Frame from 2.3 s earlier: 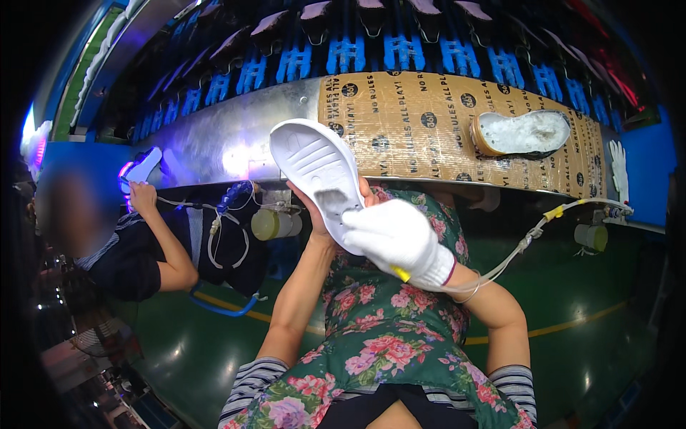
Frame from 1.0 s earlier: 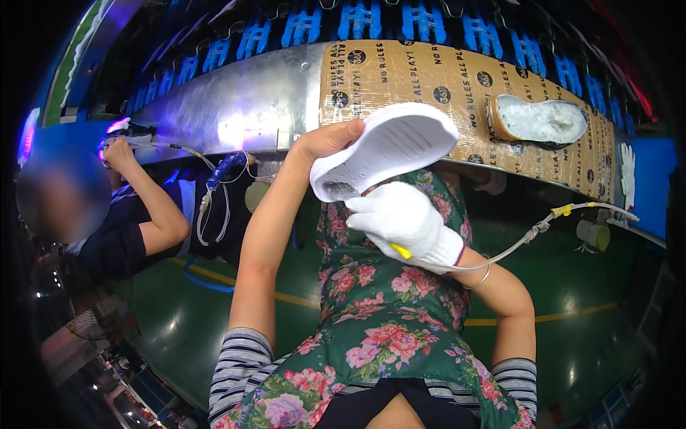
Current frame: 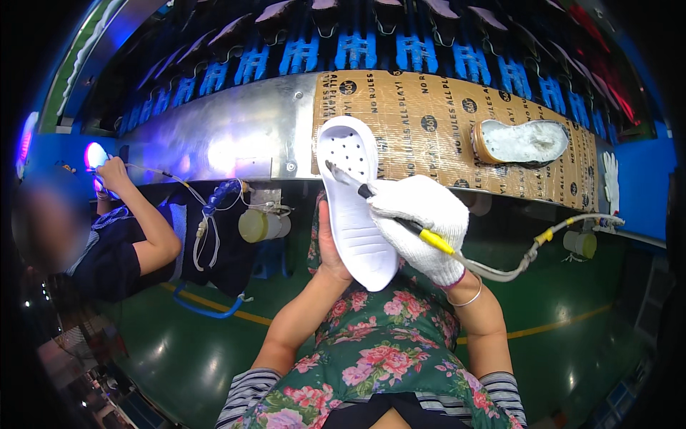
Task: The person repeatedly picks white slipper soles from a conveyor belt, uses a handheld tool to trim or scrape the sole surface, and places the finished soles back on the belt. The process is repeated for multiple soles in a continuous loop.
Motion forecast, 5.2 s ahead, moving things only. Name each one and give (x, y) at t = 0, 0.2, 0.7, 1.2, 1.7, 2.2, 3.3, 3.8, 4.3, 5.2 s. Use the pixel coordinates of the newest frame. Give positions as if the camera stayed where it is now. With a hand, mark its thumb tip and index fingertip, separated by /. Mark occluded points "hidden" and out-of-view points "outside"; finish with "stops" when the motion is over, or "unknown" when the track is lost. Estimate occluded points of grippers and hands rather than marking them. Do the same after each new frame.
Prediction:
white slipper sole: (356, 204) (369, 205) (348, 192) (315, 169) (328, 153) (379, 159) (368, 149) (352, 135) hidden hidden
yellow-handled brush tool with hose: (394, 212) (389, 211) (364, 237) (374, 228) (373, 257) (376, 257) (396, 215) (438, 226) (462, 191) (461, 183)
left hand: (312, 202)/(362, 182) (329, 207)/(372, 186) (309, 201)/(363, 176) (290, 178)/(352, 155) (277, 172)/(361, 152) (299, 152)/(380, 145) (310, 143)/(378, 140) (293, 162)/(369, 132) unknown
right hand: (380, 216)/(376, 200) (378, 212)/(363, 191) (357, 235)/(346, 217) (358, 244)/(348, 231) (364, 261)/(353, 257) (367, 265)/(355, 254) (382, 228)/(377, 220) (427, 239)/(428, 227) (454, 193)/(456, 179) (454, 184)/(455, 173)

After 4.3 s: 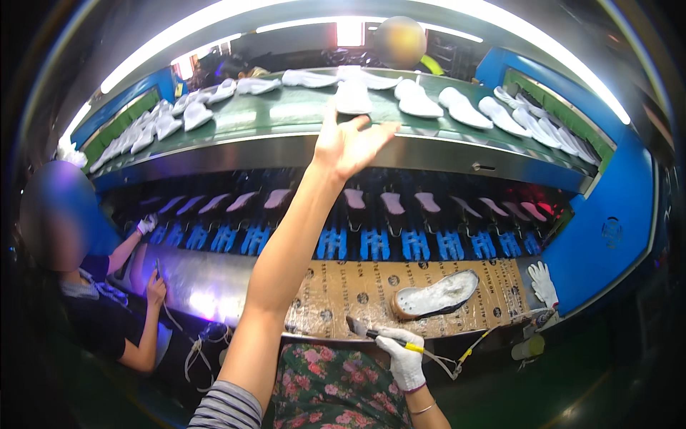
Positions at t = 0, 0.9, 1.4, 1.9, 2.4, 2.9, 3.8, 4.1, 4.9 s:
white slipper sole: (197, 114) (202, 103) (188, 161) (318, 395) (300, 358) (305, 362) (279, 339) (272, 330) (288, 321)
yellow-handled brush tool with hose: (386, 338) (389, 334) (391, 326) (328, 356) (317, 345) (324, 355) (307, 384) (307, 389) (308, 393)
left hand: (328, 102)/(369, 113) (242, 113)/(218, 97) (183, 197)/(169, 196) (310, 355)/(321, 356) (270, 347)/(315, 340) (274, 348)/(311, 336) (246, 334)/(308, 348) (233, 327)/(292, 326) (249, 317)/(309, 319)
right hand: (380, 340)/(381, 331) (383, 336)/(384, 328) (386, 329)/(387, 320) (323, 362)/(321, 353) (314, 355)/(307, 345) (311, 362)/(303, 351) (300, 383)/(289, 374) (302, 390)/(290, 384) (304, 397)/(293, 390)

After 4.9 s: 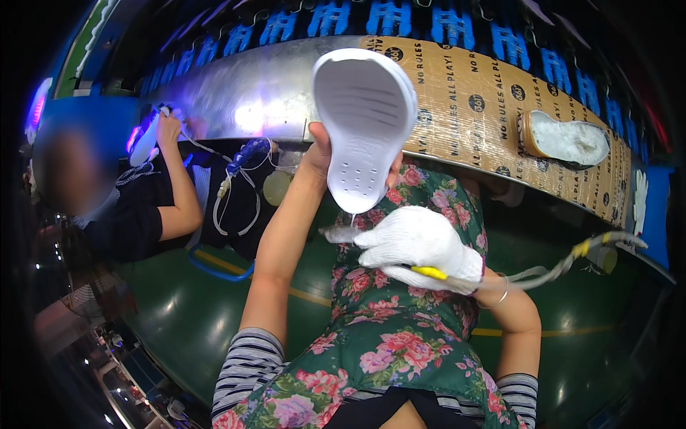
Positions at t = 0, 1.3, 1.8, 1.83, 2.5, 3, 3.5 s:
white slipper sole: (362, 129) (344, 131) (378, 173) (380, 173) (377, 171) (345, 148) (345, 131)
yellow-handled brush tool with hose: (388, 255) (428, 166) (402, 177) (402, 176) (390, 206) (397, 221) (388, 233)
left hand: (293, 129)/(396, 125) (298, 131)/(332, 102) (332, 179)/(386, 159) (335, 178)/(388, 159) (337, 184)/(391, 162) (313, 165)/(379, 138) (297, 152)/(382, 125)
right hand: (380, 258)/(366, 251) (426, 171)/(426, 155) (395, 191)/(389, 174) (395, 189)/(387, 172) (377, 211)/(364, 192) (378, 227)/(367, 209) (378, 234)/(364, 224)

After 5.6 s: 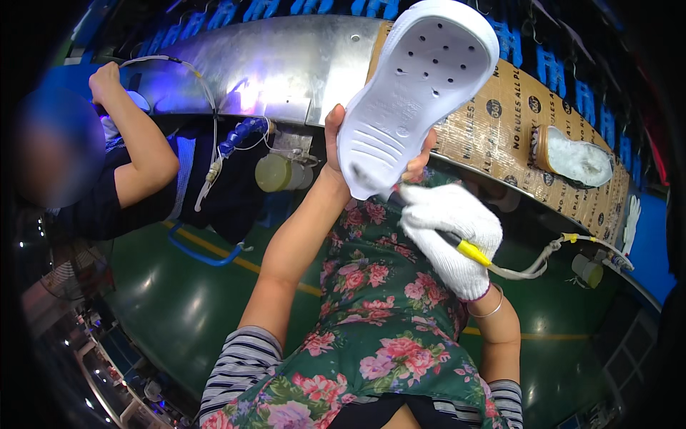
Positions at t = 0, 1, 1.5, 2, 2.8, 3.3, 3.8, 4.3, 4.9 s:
white slipper sole: (409, 102) (399, 131) (375, 90) hidden hidden hidden hidden hidden hidden
white slipper sole: hidden hidden hidden hidden hidden hidden hidden (299, 182) (408, 205)
yellow-handled brush tool with hose: (427, 218) (419, 215) (469, 232) (494, 197) (505, 191) (491, 173) (508, 186) (548, 188) (464, 200)
left hand: (318, 101)/(429, 114) (344, 122)/(411, 125) (299, 102)/(394, 83) unknown
right hand: (407, 228)/(406, 217) (415, 210)/(401, 200) (457, 248)/(458, 231) (485, 198)/(487, 184) (498, 190)/(501, 177) (487, 173)/(489, 159) (508, 187)/(510, 173) (551, 200)/(558, 185) (451, 207)/(454, 191)

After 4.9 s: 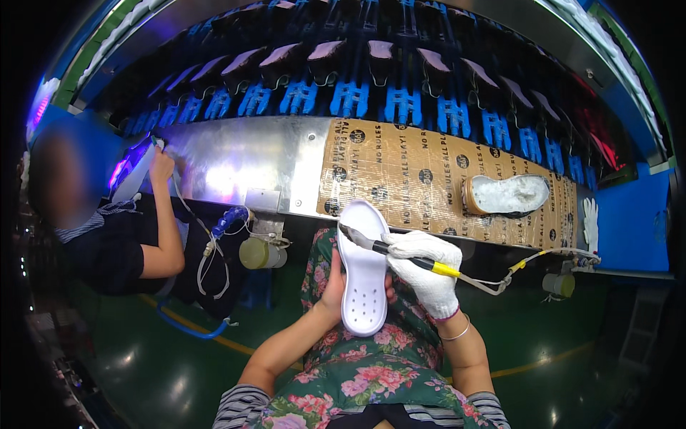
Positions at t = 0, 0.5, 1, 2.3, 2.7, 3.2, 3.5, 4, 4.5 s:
white slipper sole: (363, 268) (369, 254) (347, 248) (311, 212) (333, 205) (366, 226) (375, 221) (315, 186) (361, 227)
yellow-handled brush tool with hose: (399, 253) (378, 255) (368, 276) (351, 304) (355, 303) (363, 300) (369, 277) (404, 234) (393, 241)
left hand: (328, 249)/(386, 259) (334, 238)/(377, 230) (308, 238)/(352, 221) (263, 204)/(334, 213) (275, 194)/(358, 198) (347, 206)/(373, 214) (374, 199)/(387, 217) (302, 181)/(330, 160) (333, 234)/(366, 223)
right hand: (390, 260)/(389, 247) (370, 261)/(360, 246) (357, 285)/(348, 273) (344, 305)/(331, 296) (348, 304)/(334, 299) (358, 306)/(347, 301) (365, 286)/(353, 276) (398, 236)/(400, 223) (383, 252)/(384, 241)

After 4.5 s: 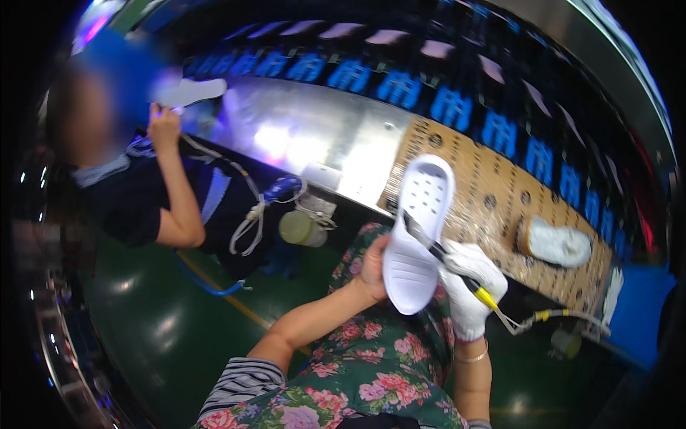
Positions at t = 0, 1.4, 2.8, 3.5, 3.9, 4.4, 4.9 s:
white slipper sole: (417, 234) (400, 210) (444, 216) (448, 209) (455, 216) (456, 212) (467, 237)
yellow-handled brush tool with hose: (452, 263) (431, 285) (396, 308) (428, 275) (435, 274) (414, 299) (423, 307)
left hand: (386, 232)/(420, 230) (358, 210)/(417, 203) (380, 189)/(447, 203) (408, 186)/(457, 199) (420, 193)/(462, 205) (409, 178)/(462, 204) (426, 189)/(464, 214)
right hand: (439, 270)/(445, 260) (410, 282)/(411, 270) (390, 312)/(380, 304) (422, 278)/(420, 274) (428, 277)/(429, 273) (408, 301)/(400, 293) (410, 313)/(404, 306)

